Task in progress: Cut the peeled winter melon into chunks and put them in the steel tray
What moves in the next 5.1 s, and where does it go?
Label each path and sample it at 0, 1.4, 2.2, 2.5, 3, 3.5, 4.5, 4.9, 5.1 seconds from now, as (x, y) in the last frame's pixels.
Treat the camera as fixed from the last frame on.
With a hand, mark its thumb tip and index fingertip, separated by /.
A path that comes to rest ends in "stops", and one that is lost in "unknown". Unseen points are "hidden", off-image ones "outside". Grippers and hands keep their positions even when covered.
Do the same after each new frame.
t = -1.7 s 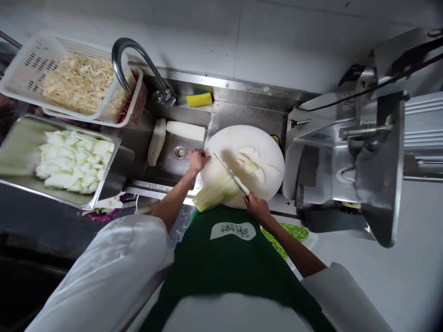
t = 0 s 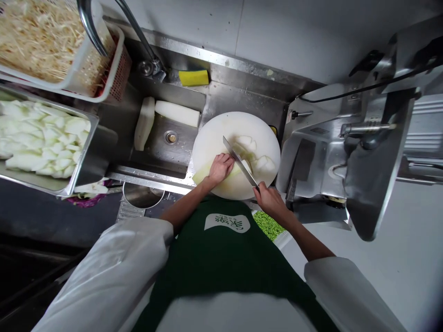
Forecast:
steel cleaver with black handle: (240, 162) (232, 151) (232, 151) (232, 159) (230, 150) (222, 154) (223, 157) (226, 161) (226, 160)
left hand: (234, 163)/(235, 163) (231, 164)/(231, 166) (229, 166)/(230, 166) (229, 166)/(230, 166) (227, 167)/(228, 167) (227, 167)/(229, 167) (224, 169)/(226, 169) stops
right hand: (254, 188)/(258, 189) (243, 176)/(247, 176) (243, 177)/(247, 177) (243, 183)/(247, 183) (242, 175)/(246, 175) (236, 179)/(240, 179) (235, 182)/(239, 182) (240, 188)/(244, 185) (240, 189)/(244, 187)

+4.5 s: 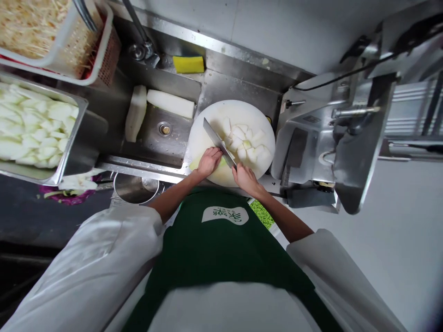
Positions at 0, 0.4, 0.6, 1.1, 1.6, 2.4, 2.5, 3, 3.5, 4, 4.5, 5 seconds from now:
steel cleaver with black handle: (220, 144) (223, 147) (223, 146) (220, 144) (223, 151) (218, 147) (221, 151) (220, 140) (210, 144) (217, 154) (222, 144) (225, 152)
left hand: (222, 155)/(224, 156) (220, 157)/(220, 156) (220, 157)/(221, 157) (220, 157)/(220, 157) (219, 157)/(221, 157) (218, 157)/(220, 157) (219, 157)/(220, 157) (216, 159)/(218, 159) (216, 159)/(219, 158) (215, 160)/(218, 159) (214, 173)/(211, 160) (221, 157)/(222, 156)
right hand: (233, 168)/(237, 168) (238, 174)/(241, 171) (238, 175)/(241, 173) (235, 171)/(239, 170) (242, 178)/(246, 178) (238, 176)/(242, 176) (238, 178)/(242, 178) (235, 168)/(240, 169) (227, 170)/(231, 170) (233, 179)/(239, 180) (236, 169)/(241, 170) (243, 179)/(248, 180)

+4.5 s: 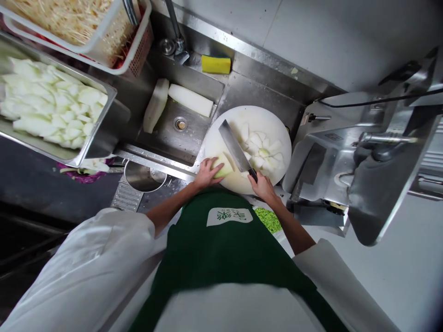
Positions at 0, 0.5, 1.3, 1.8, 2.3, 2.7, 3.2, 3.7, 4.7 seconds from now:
steel cleaver with black handle: (237, 149) (240, 159) (237, 157) (234, 146) (232, 155) (225, 144) (233, 139) (221, 144) (235, 156)
long peeled winter melon piece: (219, 167) (224, 165) (222, 166) (224, 168) (222, 168) (218, 159) (219, 158) (215, 159) (221, 161)
left hand: (224, 177)/(224, 164) (234, 163)/(235, 162) (232, 163)/(234, 162) (230, 165)/(232, 164) (230, 164)/(232, 163) (225, 154)/(227, 153) (222, 156)/(224, 156) (223, 156)/(225, 155) (227, 157)/(229, 156)
right hand: (248, 177)/(251, 178) (254, 190)/(259, 191) (251, 186)/(255, 188) (245, 174)/(249, 176) (244, 183)/(248, 186) (237, 171)/(241, 173) (243, 168)/(248, 171) (233, 172)/(238, 174) (247, 182)/(252, 185)

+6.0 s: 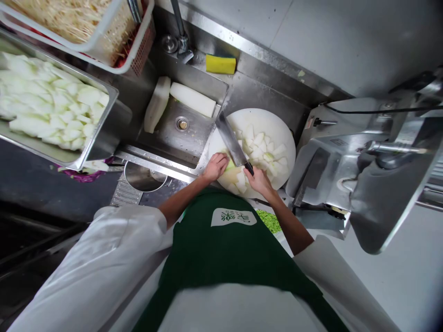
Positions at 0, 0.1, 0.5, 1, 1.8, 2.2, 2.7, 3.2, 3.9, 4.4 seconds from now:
steel cleaver with black handle: (233, 143) (233, 145) (234, 158) (226, 142) (223, 143) (227, 158) (226, 149) (220, 149) (218, 150) (227, 157)
left hand: (228, 161)/(230, 161) (228, 162)/(230, 161) (228, 162)/(232, 161) (227, 162)/(229, 162) (226, 163)/(228, 162) (225, 164)/(228, 163) (223, 166)/(226, 164) (222, 167)/(226, 164) (221, 168)/(224, 165) (225, 168)/(229, 166)
right hand: (244, 170)/(248, 173) (246, 174)/(250, 176) (249, 187)/(254, 190) (238, 170)/(242, 172) (235, 170)/(239, 173) (241, 185)/(246, 186) (237, 176)/(241, 179) (231, 176)/(236, 178) (229, 176)/(234, 179) (239, 186)/(243, 188)

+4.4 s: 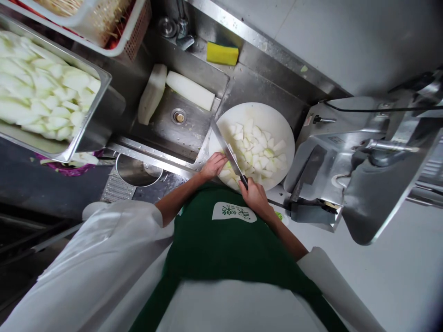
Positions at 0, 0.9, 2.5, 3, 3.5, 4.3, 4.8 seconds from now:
steel cleaver with black handle: (228, 152) (238, 146) (179, 112) (278, 213) (271, 204) (262, 193) (258, 191)
bunch of winter melon chunks: hidden (242, 146) (24, 116) hidden hidden hidden hidden
left hand: (226, 164)/(230, 161) (220, 161)/(223, 159) (55, 123)/(37, 99) (235, 193)/(247, 182) (253, 182)/(260, 170) (267, 187)/(275, 171) (273, 185)/(276, 174)
right hand: (240, 182)/(244, 184) (261, 183)/(263, 182) (211, 153)/(216, 148) (267, 232)/(262, 236) unknown

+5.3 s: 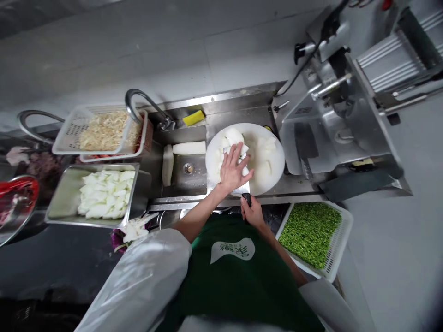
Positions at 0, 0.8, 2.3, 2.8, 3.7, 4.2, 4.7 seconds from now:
steel cleaver with black handle: (241, 183) (135, 185) (242, 182) (241, 177) (120, 192) (259, 193) (280, 174)
bunch of winter melon chunks: (234, 153) (93, 198) hidden hidden hidden hidden hidden
bunch of winter melon chunks: (231, 163) (231, 163) (237, 159) (239, 164) (97, 196) hidden hidden
left hand: (253, 171)/(249, 155) (70, 196)/(75, 192) (249, 175)/(246, 164) (247, 176)/(243, 162) (78, 199)/(78, 196) (222, 187)/(219, 166) (236, 163)/(232, 146)
right hand: (241, 198)/(243, 206) (144, 211)/(157, 213) (238, 186)/(240, 192) (234, 188)/(236, 194) (127, 200)/(134, 201) (252, 203)/(259, 213) (277, 184)/(279, 191)

